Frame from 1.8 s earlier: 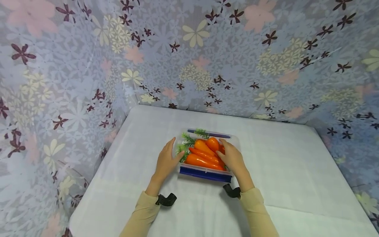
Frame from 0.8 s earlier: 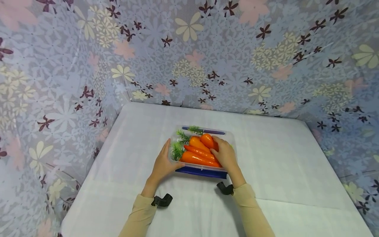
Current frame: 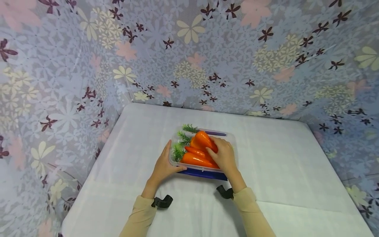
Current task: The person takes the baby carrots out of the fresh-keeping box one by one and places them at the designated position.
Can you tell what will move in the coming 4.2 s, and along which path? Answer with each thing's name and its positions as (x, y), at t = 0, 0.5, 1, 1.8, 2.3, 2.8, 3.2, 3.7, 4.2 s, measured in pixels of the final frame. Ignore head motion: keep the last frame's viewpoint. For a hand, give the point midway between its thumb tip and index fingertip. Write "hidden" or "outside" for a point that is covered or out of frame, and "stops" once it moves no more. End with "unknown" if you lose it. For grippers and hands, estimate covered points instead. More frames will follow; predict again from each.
orange carrot with green leaves: (207, 141) (220, 137) (243, 139) (253, 150) (248, 155) (248, 157) (247, 159) (247, 159) (248, 162)
right hand: (212, 142) (225, 138) (248, 140) (258, 152) (253, 156) (252, 158) (251, 160) (252, 160) (255, 154)

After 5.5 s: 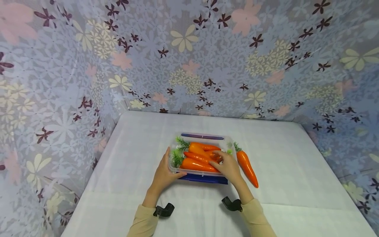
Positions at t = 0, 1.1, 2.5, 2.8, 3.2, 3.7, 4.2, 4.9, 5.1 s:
orange carrot with green leaves: (201, 159) (204, 159) (215, 143) (226, 142) (238, 143) (249, 147) (254, 152) (258, 157) (258, 159)
right hand: (214, 158) (212, 160) (222, 147) (233, 146) (244, 148) (254, 152) (260, 158) (263, 163) (264, 164)

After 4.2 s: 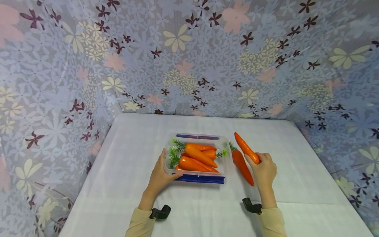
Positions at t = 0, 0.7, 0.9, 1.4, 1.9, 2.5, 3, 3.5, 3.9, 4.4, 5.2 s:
orange carrot with green leaves: (248, 149) (252, 155) (253, 156) (252, 158) (251, 159) stops
right hand: (254, 155) (258, 160) (259, 161) (258, 164) (257, 166) (257, 166) (259, 159) (252, 151) (239, 148) (222, 149) (204, 157)

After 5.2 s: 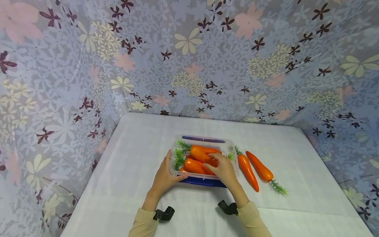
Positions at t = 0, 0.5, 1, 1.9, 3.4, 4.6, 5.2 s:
orange carrot with green leaves: (199, 168) (199, 168) (198, 167) (198, 168) (202, 160) (237, 148) (255, 149)
right hand: (209, 160) (208, 164) (208, 166) (208, 170) (212, 160) (246, 152) (264, 154)

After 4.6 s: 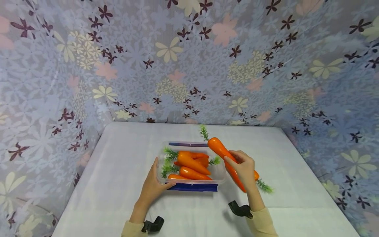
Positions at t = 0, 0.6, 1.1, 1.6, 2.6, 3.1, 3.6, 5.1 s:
orange carrot with green leaves: (222, 150) (240, 151) (248, 154) (252, 159) (249, 165) stops
right hand: (231, 154) (247, 154) (255, 158) (259, 162) (256, 167) (256, 169) (258, 166) (250, 155)

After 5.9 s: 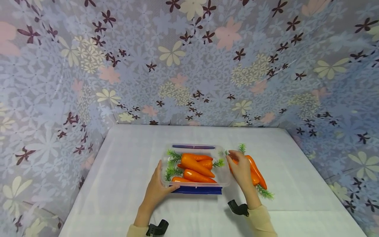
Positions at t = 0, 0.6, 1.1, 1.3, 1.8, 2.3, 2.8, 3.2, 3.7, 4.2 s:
right hand: (231, 153) (216, 154) (210, 159) (208, 161) (207, 166) (206, 169) (206, 169) (207, 167) (208, 166) (209, 164)

